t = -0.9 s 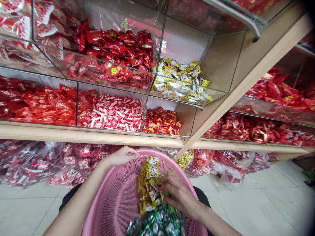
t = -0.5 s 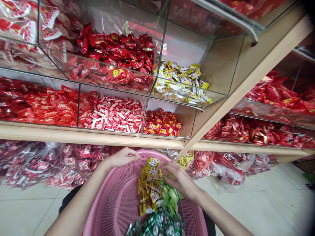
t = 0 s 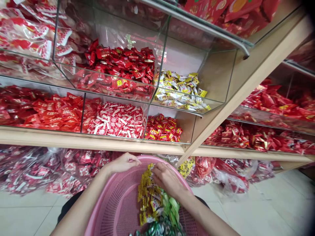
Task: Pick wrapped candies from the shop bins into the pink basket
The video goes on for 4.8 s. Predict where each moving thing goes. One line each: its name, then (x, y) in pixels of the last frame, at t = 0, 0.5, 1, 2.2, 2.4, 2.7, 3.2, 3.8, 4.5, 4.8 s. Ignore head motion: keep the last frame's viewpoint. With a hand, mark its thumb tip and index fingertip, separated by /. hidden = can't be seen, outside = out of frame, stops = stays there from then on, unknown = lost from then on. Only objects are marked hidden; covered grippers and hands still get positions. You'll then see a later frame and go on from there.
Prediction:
pink plastic basket: (143, 205) (147, 183) (149, 172) (152, 165) stops
handful of yellow and white wrapped candies: hidden hidden (180, 86) (183, 83) (184, 87) (182, 89) (191, 86) (190, 85) (185, 85) (183, 87)
right hand: (154, 176)/(153, 176) (173, 149)/(165, 144) (179, 88)/(177, 87) (182, 88)/(183, 88) (180, 94)/(181, 94) (179, 96)/(178, 92) (186, 93)/(189, 85) (191, 92)/(188, 85) (181, 91)/(179, 87) (180, 94)/(178, 91)

